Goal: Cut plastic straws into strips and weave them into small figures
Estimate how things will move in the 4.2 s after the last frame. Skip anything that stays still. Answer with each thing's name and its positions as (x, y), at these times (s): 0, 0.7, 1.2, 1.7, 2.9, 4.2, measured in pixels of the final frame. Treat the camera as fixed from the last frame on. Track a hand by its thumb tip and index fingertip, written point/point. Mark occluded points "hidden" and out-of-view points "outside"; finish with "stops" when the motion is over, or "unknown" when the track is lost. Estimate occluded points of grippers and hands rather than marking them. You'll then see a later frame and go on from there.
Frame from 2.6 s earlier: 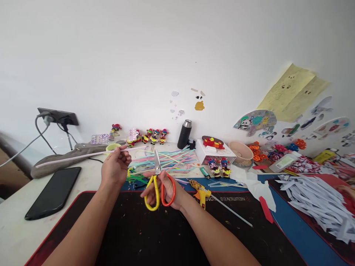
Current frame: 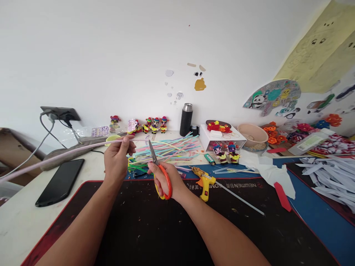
pale pink plastic straw: (86, 147) (162, 134) (100, 145) (172, 132) (168, 143) (163, 143)
scissors with red and yellow handles: (159, 172) (151, 181) (160, 171) (154, 177) (152, 180) (152, 180)
left hand: (130, 137)/(134, 137) (150, 149)/(144, 152) (140, 144)/(139, 153) (148, 141)/(135, 144) (148, 148)/(138, 149) (139, 146)/(135, 151)
right hand: (149, 163)/(149, 174) (134, 185)/(146, 189) (147, 165)/(150, 175) (141, 177)/(149, 181) (140, 178)/(146, 180) (137, 180)/(144, 183)

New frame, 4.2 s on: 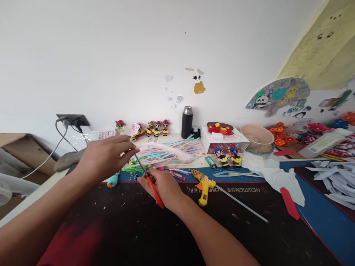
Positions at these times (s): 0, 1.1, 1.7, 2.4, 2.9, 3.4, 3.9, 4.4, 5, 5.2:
pale pink plastic straw: (161, 146) (70, 139) (123, 118) (153, 139) (107, 140) (125, 127) (132, 148) (112, 144) (121, 134) (121, 136)
left hand: (137, 149)/(134, 154) (118, 144)/(114, 154) (142, 141)/(136, 146) (148, 150)/(139, 153) (129, 144)/(122, 149) (138, 153)/(130, 158) (141, 153)/(133, 154) (130, 148)/(131, 150) (133, 160)/(131, 159) (130, 161)/(128, 160)
right hand: (136, 181)/(142, 184) (133, 181)/(138, 183) (136, 180)/(142, 183) (133, 186)/(143, 190) (135, 180)/(140, 184) (134, 183)/(141, 188) (135, 184)/(142, 187) (135, 180)/(140, 184) (133, 187)/(144, 191) (131, 189)/(142, 193)

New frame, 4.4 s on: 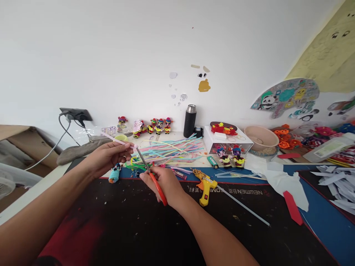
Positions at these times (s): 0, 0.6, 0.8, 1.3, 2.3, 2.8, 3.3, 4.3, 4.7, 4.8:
pale pink plastic straw: (115, 140) (124, 130) (124, 133) (105, 123) (140, 140) (119, 154) (119, 154) (127, 154) stops
scissors with red and yellow handles: (152, 177) (149, 182) (149, 182) (140, 197) (142, 200) (140, 198) (140, 204) stops
left hand: (133, 145)/(134, 147) (135, 157)/(133, 155) (132, 158)/(130, 156) (129, 141)/(125, 145) (151, 155)/(146, 163) (154, 158)/(154, 158) (150, 155)/(149, 156) (155, 159)/(156, 162) stops
right hand: (137, 177)/(142, 181) (135, 184)/(146, 188) (133, 186)/(143, 191) (123, 211)/(140, 204) (140, 206)/(138, 199) (138, 203)/(138, 197) (155, 157)/(154, 164) (153, 160)/(157, 164) stops

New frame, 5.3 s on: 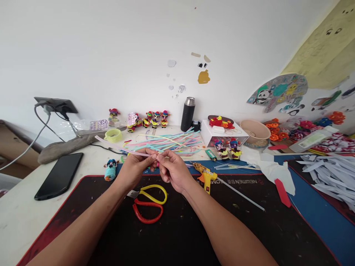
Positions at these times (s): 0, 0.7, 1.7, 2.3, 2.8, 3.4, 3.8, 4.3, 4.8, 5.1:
pale pink plastic straw: (126, 151) (125, 150) (128, 150) (131, 154) (132, 140) (135, 136) (136, 137) (143, 137) (136, 134) (144, 135)

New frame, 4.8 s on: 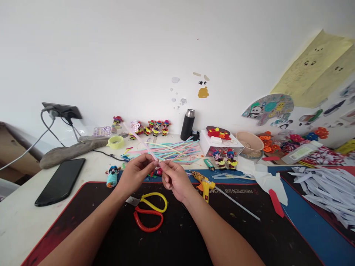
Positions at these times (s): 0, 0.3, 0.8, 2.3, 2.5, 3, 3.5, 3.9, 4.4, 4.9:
pale pink plastic straw: (143, 143) (149, 144) (141, 150) (129, 150) (131, 149) (134, 152) (132, 150) (130, 149) (130, 149) (155, 159)
pink lighter: hidden hidden hidden (175, 174) (175, 173) (167, 175) (155, 169) (164, 173) (168, 175) (163, 184)
left hand: (160, 161)/(156, 165) (159, 163)/(156, 166) (161, 165)/(159, 164) (152, 157)/(152, 158) (153, 158)/(154, 159) (155, 160)/(155, 162) (150, 157)/(151, 159) (150, 155)/(149, 157) (152, 156)/(150, 159) (165, 177)/(162, 179)
right hand: (161, 162)/(161, 168) (159, 163)/(159, 167) (159, 162)/(158, 168) (177, 175)/(180, 175) (176, 177)/(180, 175) (163, 174)/(169, 178) (150, 164)/(153, 171) (160, 164)/(152, 168) (166, 160)/(160, 169) (157, 173)/(144, 184)

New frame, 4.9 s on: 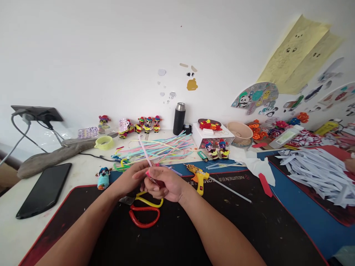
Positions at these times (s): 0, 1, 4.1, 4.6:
pale pink plastic straw: (146, 156) (115, 147) (125, 156) (124, 154)
pink lighter: (155, 180) (148, 177) (153, 169) (150, 170)
left hand: (158, 173)/(156, 175) (138, 150)/(138, 151) (153, 162)/(152, 160) (152, 161)/(151, 159)
right hand: (148, 169)/(136, 182) (138, 174)/(141, 180) (147, 165)/(155, 175) (144, 168)/(152, 178)

